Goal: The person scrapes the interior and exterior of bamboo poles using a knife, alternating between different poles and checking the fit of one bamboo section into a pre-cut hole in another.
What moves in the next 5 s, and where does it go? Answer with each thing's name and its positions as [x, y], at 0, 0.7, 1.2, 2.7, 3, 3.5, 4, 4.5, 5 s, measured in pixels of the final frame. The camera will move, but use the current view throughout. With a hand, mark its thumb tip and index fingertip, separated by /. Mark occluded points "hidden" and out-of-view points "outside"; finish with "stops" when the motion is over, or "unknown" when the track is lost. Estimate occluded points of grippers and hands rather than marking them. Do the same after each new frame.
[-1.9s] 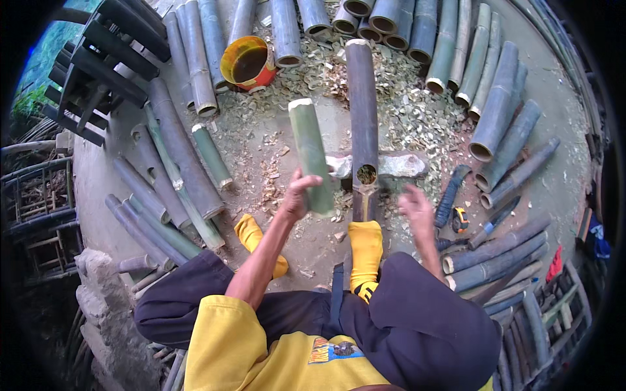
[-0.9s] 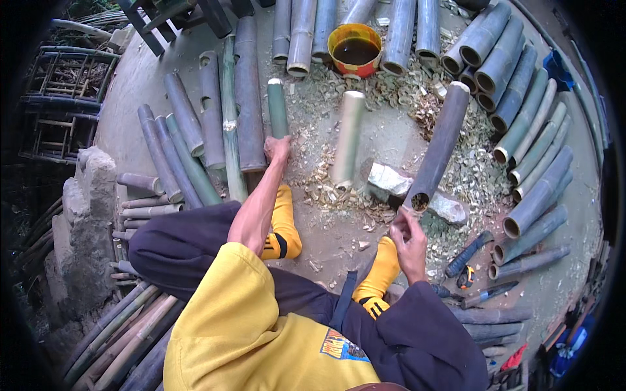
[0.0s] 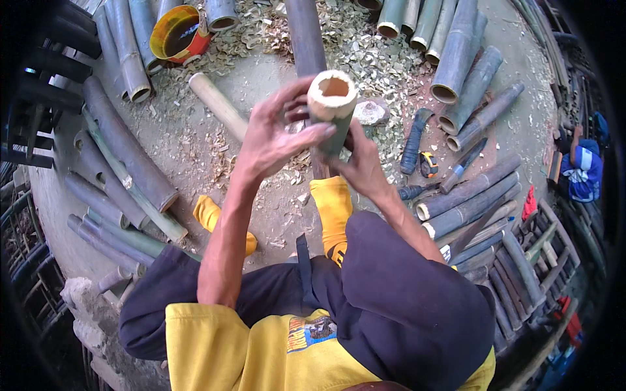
short dark green bamboo section: [332, 117] [320, 144] [333, 132] [341, 143] [333, 143] [334, 155] [240, 130] [190, 144] [190, 144]
curved knife with black wrapped handle: [415, 141] [415, 141] [415, 141] [198, 27] [183, 28] outside [402, 117] [396, 136] [363, 150]
left hand: [334, 130]/[317, 81] [346, 154]/[337, 102] [338, 146]/[329, 110] [375, 149]/[363, 122] [372, 148]/[360, 123] [367, 151]/[357, 125] [283, 76]/[247, 57] [322, 156]/[317, 139] [359, 156]/[365, 146]
right hand: [321, 158]/[334, 118] [373, 111]/[366, 79] [338, 93]/[331, 60] [197, 28]/[200, 23] [182, 27]/[185, 21] outside [389, 143]/[391, 124] [385, 151]/[385, 129] [381, 161]/[359, 131]

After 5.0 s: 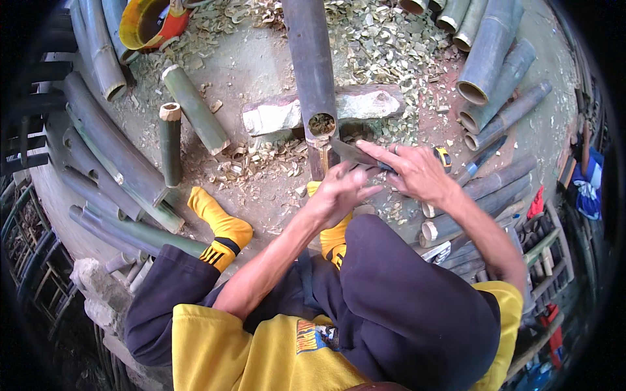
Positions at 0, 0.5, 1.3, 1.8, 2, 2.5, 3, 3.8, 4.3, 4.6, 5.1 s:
curved knife with black wrapped handle: [370, 159] [380, 148] [374, 157] [373, 138] [373, 148] [367, 149] [355, 172] [252, 125] [256, 128] [277, 175] [288, 192]
left hand: [364, 168]/[373, 148] [356, 132]/[369, 130] [354, 141]/[365, 143] [354, 130]/[363, 125] [355, 135]/[364, 135] [350, 139]/[362, 139] [353, 175]/[346, 167] [229, 130]/[234, 114] [223, 129]/[232, 111] [244, 181]/[247, 166] [257, 200]/[255, 185]
right hand: [389, 167]/[368, 134] [394, 141]/[356, 131] [386, 156]/[355, 140] [385, 127]/[360, 123] [386, 145]/[358, 138] [380, 155]/[354, 137] [342, 177]/[340, 153] [252, 140]/[254, 116] [255, 138]/[255, 114] [265, 173]/[254, 150] [283, 189]/[264, 173]

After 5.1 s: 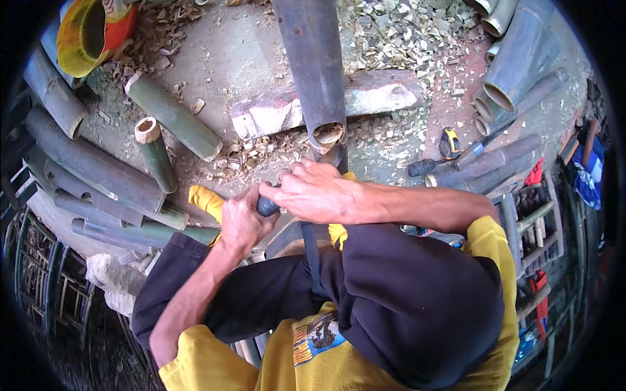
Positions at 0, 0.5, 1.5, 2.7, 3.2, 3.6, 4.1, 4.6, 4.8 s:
curved knife with black wrapped handle: [291, 188] [307, 190] [298, 111] [381, 124] [378, 153] [375, 133] [388, 141] [326, 180] [300, 171]
left hand: [261, 204]/[256, 188] [300, 215]/[286, 194] [239, 87]/[239, 79] [372, 123]/[377, 111] [373, 145]/[374, 147] [358, 132]/[376, 119] [397, 200]/[403, 155] [322, 210]/[315, 184] [300, 192]/[285, 183]
right hand: [288, 195]/[265, 180] [302, 201]/[288, 194] [285, 114]/[281, 81] [415, 122]/[409, 107] [392, 173]/[396, 157] [416, 146]/[419, 133] [407, 167]/[407, 149] [325, 199]/[310, 189] [296, 188]/[283, 180]

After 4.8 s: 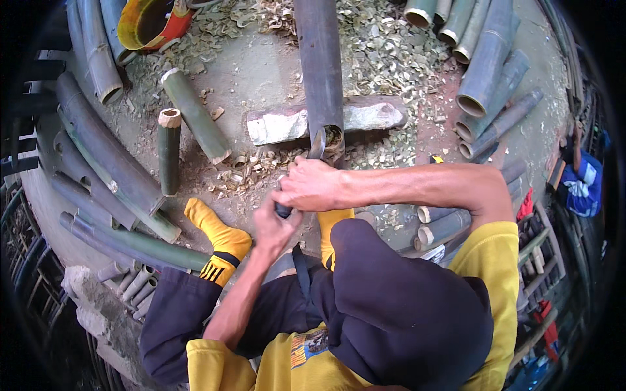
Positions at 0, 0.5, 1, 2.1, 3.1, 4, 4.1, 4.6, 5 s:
short dark green bamboo section: [169, 153] [169, 153] [169, 153] [162, 152] [330, 169] [359, 170] [367, 171] [332, 161] [366, 174]
curved knife with black wrapped handle: [301, 178] [263, 143] [284, 124] [430, 158] stops
left hand: [299, 210]/[285, 200] [233, 158]/[232, 141] [260, 132]/[259, 117] [182, 149]/[176, 140] [302, 131]/[329, 96] [368, 216]/[378, 175] [368, 220]/[376, 182] [347, 186]/[326, 136] [384, 174]/[379, 144]
right hand: [296, 201]/[283, 193] [273, 160]/[255, 131] [292, 141]/[276, 109] [332, 153]/[336, 133] [351, 238]/[327, 218] [336, 158]/[342, 133] [337, 156]/[344, 133] [313, 187]/[300, 150] [342, 195]/[339, 179]

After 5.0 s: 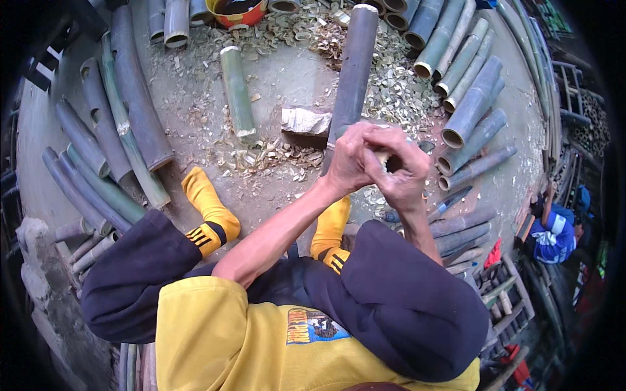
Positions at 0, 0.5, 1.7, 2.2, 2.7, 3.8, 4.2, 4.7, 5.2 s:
short dark green bamboo section: [377, 156] [371, 134] [334, 73] [201, 95] stops
long green bamboo pole: [123, 128] [123, 128] [123, 128] [124, 126] [122, 128] [88, 215] [25, 179] [260, 60] [297, 77]
long dark bamboo pole with a cut hole: [344, 119] [344, 119] [344, 119] [344, 119] [344, 119] [344, 119] [344, 119] [348, 123] [424, 84]
left hand: [389, 162]/[390, 136] [363, 152]/[377, 119] [347, 112]/[313, 74] [136, 137]/[124, 141] [140, 153]/[127, 161] [90, 147]/[99, 126] unknown
right hand: [367, 153]/[370, 136] [403, 123]/[408, 102] [472, 139]/[464, 115] [384, 159]/[384, 147] [371, 178]/[370, 166] [412, 236]/[419, 228] [487, 274]/[492, 262] [344, 155]/[352, 143] [409, 101]/[398, 95]

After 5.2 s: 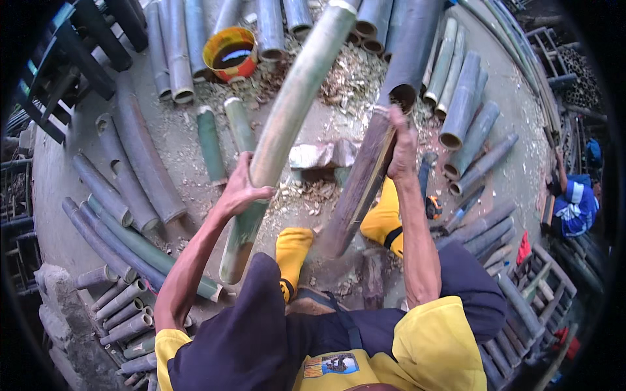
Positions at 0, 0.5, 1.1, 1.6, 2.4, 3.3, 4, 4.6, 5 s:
curved knife with black wrapped handle: [425, 174] [425, 174] [425, 174] [425, 174] [425, 174] [425, 174] [430, 169] [433, 165] [413, 197]
long green bamboo pole: [289, 112] [295, 159] [297, 182] [303, 175] [301, 172] [291, 179] [287, 193] [281, 200] [277, 205]
long dark bamboo pole with a cut hole: [401, 93] [312, 199] [310, 205] [308, 208] [318, 205] [309, 205] stops
left hand: [273, 191]/[256, 157] [269, 209]/[256, 172] [262, 234]/[257, 198] [272, 254]/[253, 204] [275, 252]/[254, 209] [274, 251]/[251, 211] [281, 247]/[264, 205] [274, 218]/[270, 193] [281, 242]/[267, 202]
right hand: [393, 113]/[384, 111] [286, 211]/[306, 203] [283, 215]/[310, 213] [285, 217]/[309, 211] [386, 135]/[394, 107] [373, 126]/[380, 107] [394, 124]/[399, 105] [423, 155]/[437, 144] [412, 181]/[415, 171]

